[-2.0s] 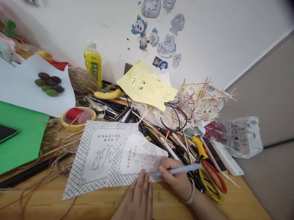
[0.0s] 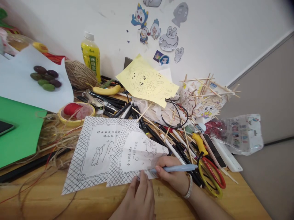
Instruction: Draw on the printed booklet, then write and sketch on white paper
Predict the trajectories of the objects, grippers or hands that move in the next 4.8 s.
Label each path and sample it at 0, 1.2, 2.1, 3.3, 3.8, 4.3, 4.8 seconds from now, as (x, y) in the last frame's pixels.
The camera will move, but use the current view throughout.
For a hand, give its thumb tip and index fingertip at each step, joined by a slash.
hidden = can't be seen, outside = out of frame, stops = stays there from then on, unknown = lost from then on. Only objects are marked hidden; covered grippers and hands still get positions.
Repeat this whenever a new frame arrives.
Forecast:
left hand: (159, 204)/(152, 183) (157, 204)/(154, 184) (158, 204)/(154, 186) (158, 203)/(156, 189) stops

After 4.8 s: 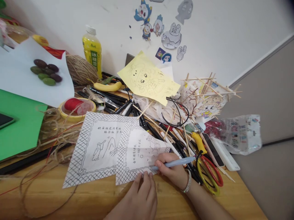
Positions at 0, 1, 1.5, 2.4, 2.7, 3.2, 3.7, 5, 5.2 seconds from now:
light blue pen: (174, 163) (172, 165) (172, 164) (173, 164) (174, 162) (176, 164) (173, 165) (176, 158) (192, 153)
left hand: (156, 200)/(155, 186) (156, 202)/(155, 186) (157, 201)/(156, 186) (157, 201)/(155, 187) (158, 202)/(155, 187) (158, 203)/(157, 189) (160, 204)/(158, 191) (157, 202)/(156, 191) (154, 198)/(151, 194)
right hand: (156, 160)/(162, 173) (153, 162)/(157, 173) (153, 163)/(158, 173) (154, 162)/(160, 172) (154, 162)/(160, 173) (158, 162)/(158, 165) (153, 163)/(159, 175) (160, 156)/(164, 167) (177, 146)/(175, 155)

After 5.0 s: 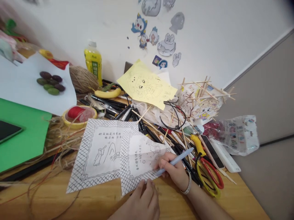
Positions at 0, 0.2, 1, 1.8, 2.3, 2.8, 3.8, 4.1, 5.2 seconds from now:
light blue pen: (175, 161) (190, 155) (231, 218) (195, 176) (186, 166) (176, 162) (189, 175) (175, 169) (168, 173)
white sheet with house drawing and crosshatched border: (147, 159) (143, 161) (125, 162) (146, 158) (149, 144) (140, 139) (138, 154) (137, 156) (139, 158)
left hand: (158, 206)/(156, 195) (155, 202)/(152, 198) (124, 142)/(125, 131) (159, 136)/(164, 125) (132, 131)/(134, 125) (121, 125)/(120, 119) (143, 175)/(156, 162) (144, 179)/(159, 164) (143, 182)/(156, 163)
right hand: (160, 159)/(163, 170) (176, 149)/(174, 158) (214, 191)/(204, 184) (191, 168)/(176, 150) (177, 154)/(166, 151) (164, 153)/(162, 149) (168, 162)/(161, 161) (157, 171)/(157, 173) (152, 171)/(160, 182)

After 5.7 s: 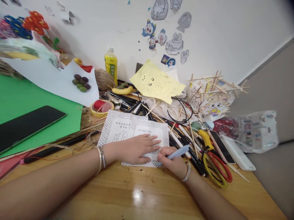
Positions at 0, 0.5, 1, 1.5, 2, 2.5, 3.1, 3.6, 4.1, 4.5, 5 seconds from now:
light blue pen: (174, 155) (177, 152) (171, 157) (172, 156) (172, 154) (172, 156) (171, 157) (171, 155) (172, 153) (169, 155) (168, 157)
left hand: (151, 163)/(162, 149) (150, 161)/(163, 147) (150, 161)/(161, 147) (150, 161)/(161, 146) (150, 161)/(162, 148) (149, 162)/(158, 143) (148, 163)/(157, 143) (148, 162)/(157, 143) (148, 162)/(158, 143) (147, 163)/(158, 143) (144, 163)/(157, 144)
right hand: (158, 154)/(165, 164) (159, 150)/(162, 161) (156, 154)/(163, 164) (156, 154)/(162, 164) (156, 154)/(162, 164) (157, 153)/(161, 164) (154, 154)/(162, 163) (156, 154)/(162, 163) (156, 152)/(160, 161) (154, 153)/(159, 164) (152, 154)/(159, 165)

